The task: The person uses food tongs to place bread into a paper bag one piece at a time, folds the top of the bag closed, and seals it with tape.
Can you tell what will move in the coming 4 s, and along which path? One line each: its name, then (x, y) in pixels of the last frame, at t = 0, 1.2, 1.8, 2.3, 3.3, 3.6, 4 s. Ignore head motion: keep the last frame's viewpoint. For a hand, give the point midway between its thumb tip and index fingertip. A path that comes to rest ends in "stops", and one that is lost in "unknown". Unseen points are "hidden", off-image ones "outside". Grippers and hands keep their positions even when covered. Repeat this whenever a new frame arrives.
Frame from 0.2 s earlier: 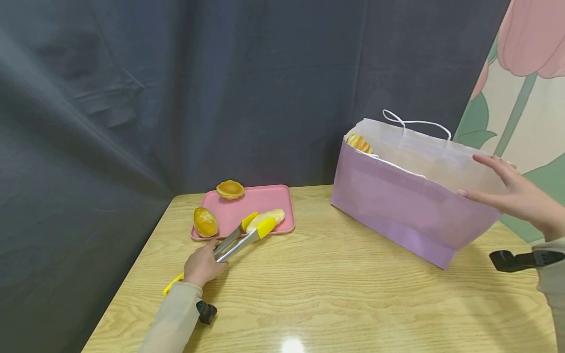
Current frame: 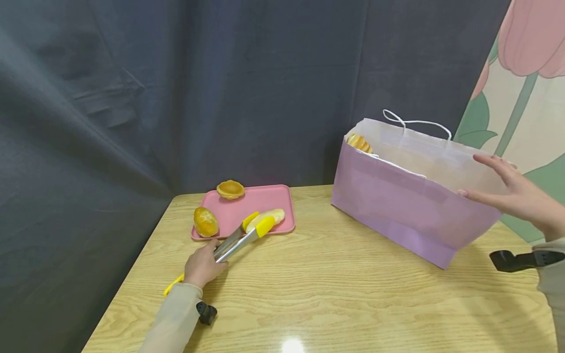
metal tongs with yellow tips: (226, 248) (227, 237) (231, 233) (238, 228) (257, 206) (265, 198) hidden
long croissant-shaped bread: (266, 220) (257, 201) (262, 189) (269, 180) (291, 156) (300, 149) hidden
left hand: (230, 256) (231, 250) (237, 245) (246, 240) (265, 219) (272, 211) unknown

